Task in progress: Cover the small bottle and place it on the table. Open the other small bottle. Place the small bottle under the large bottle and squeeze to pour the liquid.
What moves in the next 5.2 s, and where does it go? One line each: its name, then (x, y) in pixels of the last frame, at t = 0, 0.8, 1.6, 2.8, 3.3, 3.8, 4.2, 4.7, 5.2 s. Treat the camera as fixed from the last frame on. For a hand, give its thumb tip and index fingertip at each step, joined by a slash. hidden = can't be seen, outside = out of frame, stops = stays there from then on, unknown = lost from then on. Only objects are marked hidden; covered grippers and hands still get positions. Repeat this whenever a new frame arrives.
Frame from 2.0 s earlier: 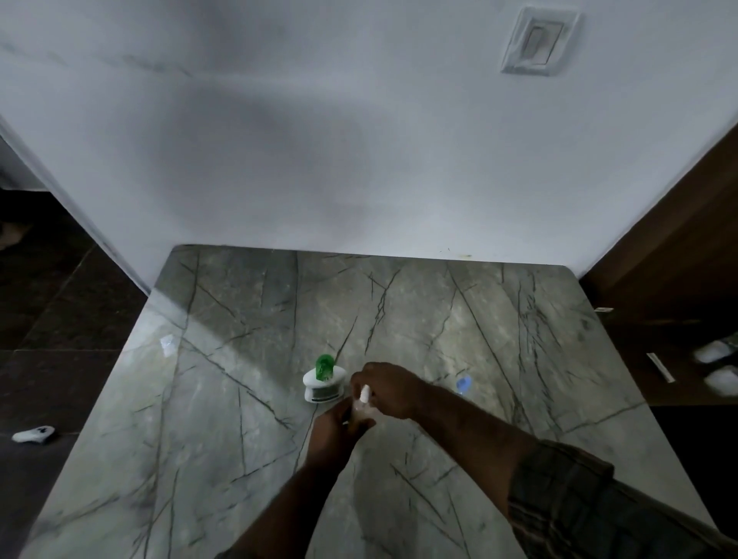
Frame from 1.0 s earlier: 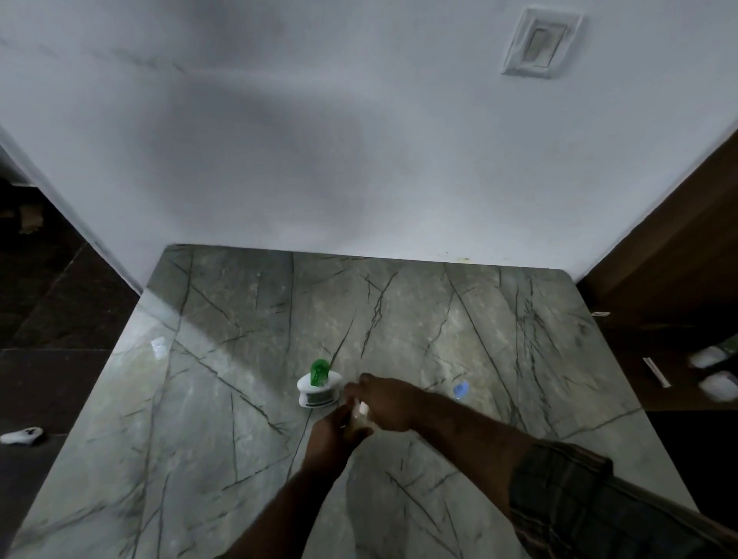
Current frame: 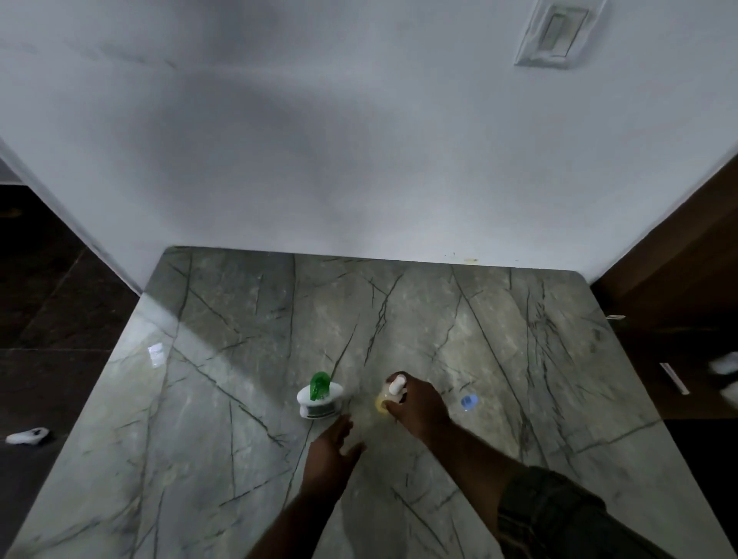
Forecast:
small clear bottle: (465, 407) hidden (452, 410) (347, 455) (363, 455) (341, 455) (333, 459) (320, 447) (308, 427)
blue spray cap with tube: (470, 401) (470, 401) (455, 403) (350, 435) (368, 442) (419, 405) (386, 424) (368, 414) hidden
left hand: (365, 449)/(346, 417) (344, 469)/(335, 439) (367, 470)/(360, 442) (364, 466)/(358, 460) (378, 469)/(373, 451) (355, 472)/(348, 461) (348, 477)/(340, 470) (340, 453)/(330, 449) (323, 426)/(324, 422)
right hand: (383, 405)/(387, 385) (410, 395)/(416, 370) (456, 404)/(451, 398) (346, 440)/(350, 437) (361, 425)/(379, 427) (408, 412)/(417, 410) (379, 425)/(388, 437) (357, 406)/(356, 402) (313, 384)/(316, 380)

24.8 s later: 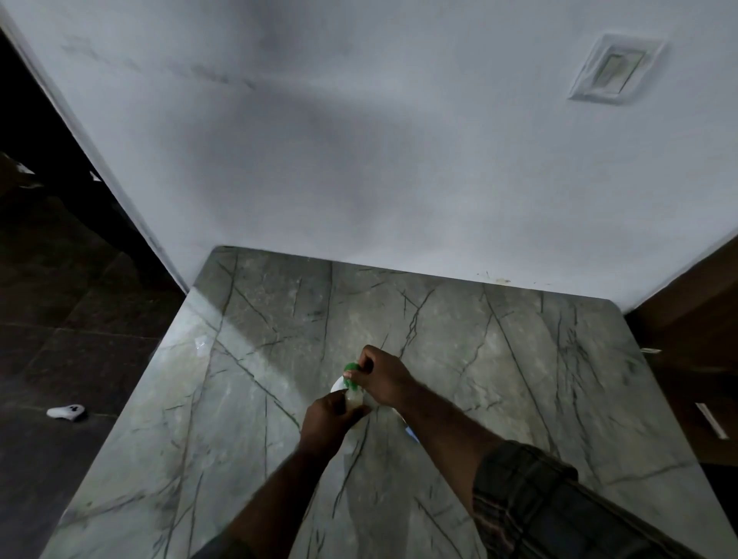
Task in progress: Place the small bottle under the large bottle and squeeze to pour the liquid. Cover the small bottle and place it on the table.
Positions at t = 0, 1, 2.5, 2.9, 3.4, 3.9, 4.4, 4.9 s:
small clear bottle: (354, 399) (354, 399) (360, 413) (366, 423) (369, 432) (375, 444) (374, 442) (377, 447)
blue spray cap with tube: (411, 432) (411, 432) (415, 452) (429, 412) (395, 406) (382, 434) (380, 427) (381, 438)
left hand: (368, 407)/(359, 411) (370, 407)/(363, 405) (375, 425)/(364, 420) (383, 437)/(371, 434) (387, 446)/(376, 435) (391, 454)/(384, 436) (389, 452)/(386, 443) (394, 459)/(391, 440)
right hand: (345, 373)/(362, 371) (357, 359)/(370, 377) (407, 454)/(413, 458) (424, 420)/(422, 407) (393, 415)/(393, 406) (372, 422)/(387, 417) (391, 429)/(387, 427) (386, 427)/(389, 423)

